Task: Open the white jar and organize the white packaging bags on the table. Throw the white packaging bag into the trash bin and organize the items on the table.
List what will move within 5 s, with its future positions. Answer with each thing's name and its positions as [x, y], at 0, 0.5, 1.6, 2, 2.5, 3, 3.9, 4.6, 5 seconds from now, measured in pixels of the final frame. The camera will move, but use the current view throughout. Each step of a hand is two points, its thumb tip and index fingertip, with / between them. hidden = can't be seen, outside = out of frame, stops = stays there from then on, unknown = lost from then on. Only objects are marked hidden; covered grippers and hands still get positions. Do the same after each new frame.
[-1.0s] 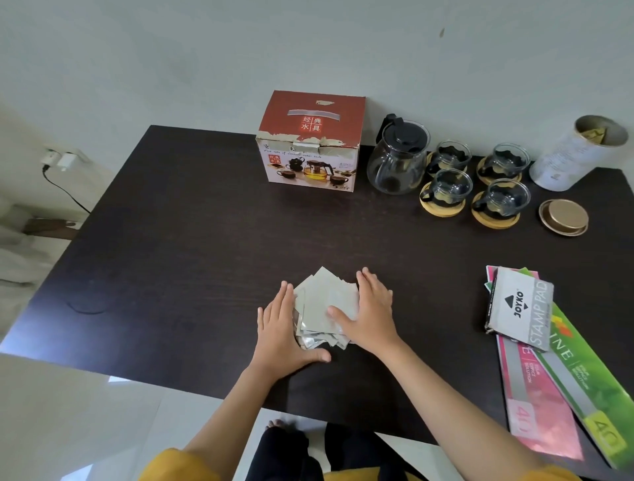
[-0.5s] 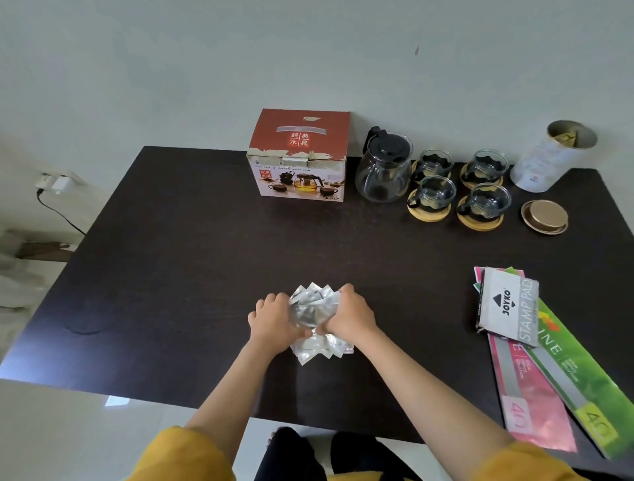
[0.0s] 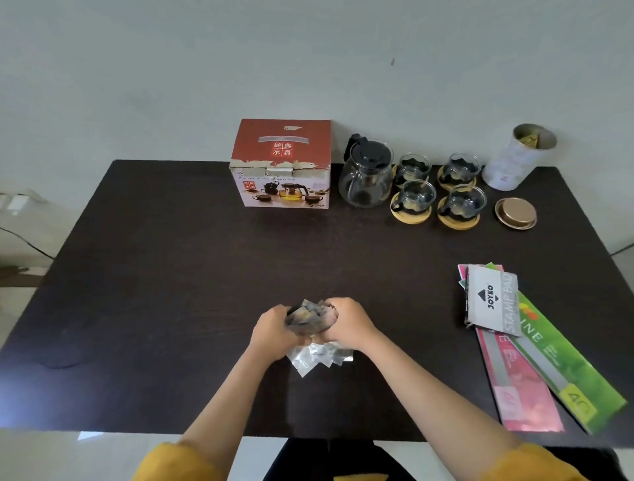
stack of silvery white packaging bags: [315, 333] [332, 315] [598, 453] outside [559, 464] [559, 464] hidden hidden hidden
green paper package: [551, 349] [551, 349] [551, 349] [551, 349] [551, 349] [551, 349] [542, 345] [513, 355] [513, 349]
left hand: [311, 341]/[298, 325] [319, 331]/[315, 317] outside outside outside outside [522, 377]/[487, 362] [507, 379]/[484, 355] [505, 371]/[482, 346]
right hand: [314, 343]/[322, 327] [342, 302]/[344, 298] outside outside outside outside [558, 382]/[582, 361] [531, 384]/[541, 373] [529, 380]/[540, 367]

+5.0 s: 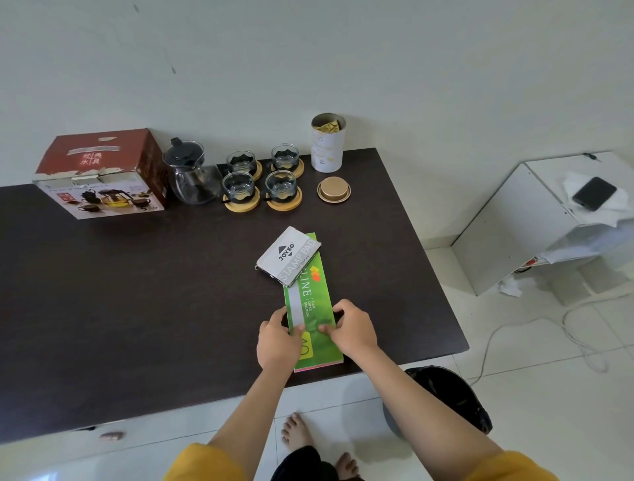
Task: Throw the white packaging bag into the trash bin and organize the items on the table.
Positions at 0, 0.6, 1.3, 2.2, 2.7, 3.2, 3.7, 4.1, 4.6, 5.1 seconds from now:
green paper package: [310, 303] [311, 306] [311, 305] [311, 316] [310, 314] [309, 315] [335, 282] [371, 218] [377, 192] [376, 194]
gray Joyko stamp pad box: [288, 256] [288, 256] [288, 256] [299, 260] [300, 259] [297, 259] [329, 230] [365, 178] [364, 160] [362, 165]
left hand: [300, 323]/[286, 306] [302, 329]/[286, 307] [301, 327]/[287, 309] [294, 264]/[279, 263] [289, 259]/[282, 267] [290, 261]/[284, 263] [323, 227]/[310, 225] [360, 173]/[354, 170] [364, 155]/[361, 156] [359, 166]/[347, 159]
right hand: [318, 325]/[330, 314] [320, 334]/[334, 319] [319, 331]/[333, 318] [317, 257]/[320, 256] [311, 254]/[314, 257] [306, 255]/[307, 253] [340, 226]/[340, 221] [376, 175]/[374, 169] [373, 157]/[372, 154] [372, 157]/[374, 154]

